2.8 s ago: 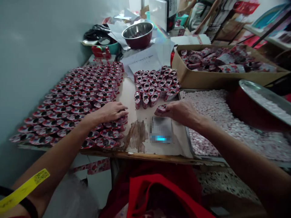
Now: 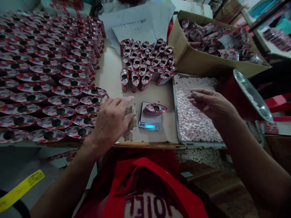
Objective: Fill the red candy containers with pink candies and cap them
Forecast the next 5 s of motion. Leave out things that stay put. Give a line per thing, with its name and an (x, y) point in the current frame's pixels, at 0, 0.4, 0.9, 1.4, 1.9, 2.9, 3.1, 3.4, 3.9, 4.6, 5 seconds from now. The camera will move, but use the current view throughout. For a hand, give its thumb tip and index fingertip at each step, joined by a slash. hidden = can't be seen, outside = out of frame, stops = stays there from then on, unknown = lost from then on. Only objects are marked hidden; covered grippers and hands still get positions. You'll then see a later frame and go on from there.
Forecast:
red candy pouch: (155, 109) (155, 109) (156, 109) (187, 95) (181, 97) (179, 97) (176, 98) (167, 94) (102, 70) (99, 84) (99, 84)
red candy pouch: (135, 81) (135, 81) (135, 81) (135, 81) (135, 81) (135, 81) (135, 81) (135, 81) (133, 81) (149, 109) (154, 109)
left hand: (133, 112)/(134, 98) (145, 114)/(149, 97) (153, 116)/(155, 104) (182, 95)/(191, 92) (176, 97)/(184, 93) (177, 98)/(183, 96) (172, 98)/(179, 96) (171, 98)/(166, 88) (106, 76)/(105, 65) (96, 84)/(99, 82) (125, 120)/(130, 117)
right hand: (189, 95)/(190, 93) (198, 110)/(198, 107) (182, 104)/(181, 102) (195, 98)/(195, 95) (189, 100)/(189, 95) (187, 102)/(187, 94) (182, 104)/(184, 95) (192, 104)/(193, 98) (138, 80)/(134, 80) (153, 110)/(156, 113) (188, 117)/(187, 113)

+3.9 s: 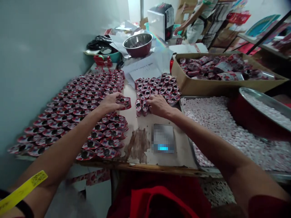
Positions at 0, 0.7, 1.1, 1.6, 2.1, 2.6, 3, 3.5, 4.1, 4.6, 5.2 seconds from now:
red candy pouch: (123, 102) (120, 111) stops
red candy pouch: (145, 107) (161, 130) (165, 130) (165, 130) (165, 130) (198, 120) (202, 116) (167, 131) (164, 132) (164, 132) (155, 112)
left hand: (126, 106)/(125, 98) (119, 114)/(121, 111) (140, 141)/(145, 138) (151, 134)/(153, 124) (160, 137)/(161, 124) (199, 122)/(203, 124) (192, 119)/(198, 115) (168, 135)/(164, 127) (151, 125)/(150, 118) (154, 129)/(151, 116) (155, 114)/(155, 109)
right hand: (149, 106)/(147, 106) (164, 131)/(168, 134) (204, 137)/(202, 132) (219, 124)/(223, 126) (181, 121)/(186, 121) (205, 119)/(205, 119) (198, 118)/(196, 111) (184, 118)/(185, 118) (174, 123)/(175, 123) (175, 121)/(177, 123) (178, 109)/(173, 104)

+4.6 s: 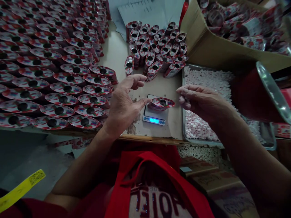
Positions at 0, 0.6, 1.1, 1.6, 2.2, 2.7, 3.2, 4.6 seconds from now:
red candy pouch: (161, 104) (154, 75) (110, 60) (105, 61) stops
red candy pouch: (129, 65) (129, 65) (128, 68) (153, 101) (159, 103) (159, 103) (160, 102) (159, 94)
left hand: (148, 98)/(146, 80) (152, 79)/(154, 73) (112, 66)/(118, 59) (120, 96)/(126, 90) (136, 109)/(141, 97) (145, 107)/(147, 91) (159, 99)/(159, 97) (162, 95)/(162, 90)
right hand: (178, 90)/(178, 93) (185, 75)/(180, 67) (133, 68)/(132, 72) (161, 101)/(157, 106) (183, 97)/(185, 96) (175, 96)/(173, 94) (169, 99)/(165, 98) (164, 74)/(159, 70)

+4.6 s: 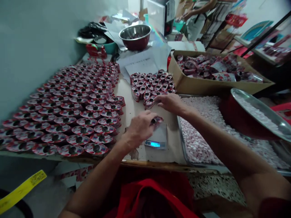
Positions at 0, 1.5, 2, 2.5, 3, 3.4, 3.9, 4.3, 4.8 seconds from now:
red candy pouch: (156, 121) (117, 92) stops
red candy pouch: (150, 103) (160, 130) (159, 130) (159, 130) (161, 130) (162, 130) (149, 134) (150, 141) (157, 130)
red candy pouch: (168, 99) (168, 99) (168, 99) (168, 99) (167, 99) (168, 112) (162, 124) (159, 127) (159, 127)
left hand: (158, 122)/(158, 118) (151, 134)/(152, 120) (152, 134)/(153, 121) (151, 133)/(152, 121) (155, 136)/(163, 122) (157, 136)/(162, 124) (152, 139)/(150, 129) (156, 150)/(152, 136) (164, 139)/(162, 130)
right hand: (159, 104)/(155, 102) (165, 130)/(166, 126) (167, 127)/(161, 127) (172, 109)/(172, 107) (171, 99)/(169, 99) (173, 112)/(172, 111) (166, 125)/(164, 123) (171, 119)/(167, 115) (162, 132)/(149, 132)

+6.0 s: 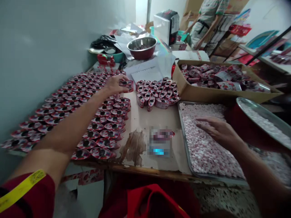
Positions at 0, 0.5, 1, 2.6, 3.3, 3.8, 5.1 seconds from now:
red candy pouch: (126, 85) hidden hidden hidden (126, 95) stops
red candy pouch: (163, 135) (163, 135) (163, 135) (205, 125) (162, 135) stops
left hand: (130, 91)/(129, 82) (141, 85)/(136, 89) (140, 146)/(145, 145) (200, 124)/(205, 125) (159, 140)/(158, 130) (144, 133)/(142, 124) (153, 142)/(151, 126)
right hand: (197, 124)/(195, 122) (181, 115)/(178, 113) (190, 128)/(190, 126) unknown

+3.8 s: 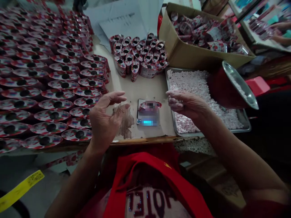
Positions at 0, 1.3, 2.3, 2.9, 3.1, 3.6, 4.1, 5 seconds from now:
left hand: (128, 104)/(124, 93) (140, 114)/(136, 97) (136, 111)/(131, 98) (138, 110)/(134, 98) (140, 110)/(135, 98) (141, 114)/(135, 97) (141, 116)/(137, 100) (140, 115)/(135, 100)
right hand: (168, 95)/(169, 94) (150, 106)/(148, 105) (150, 101)/(150, 98) (152, 93)/(150, 92) (174, 88)/(176, 84) (152, 100)/(155, 104) (146, 107)/(147, 104) (163, 97)/(165, 99)

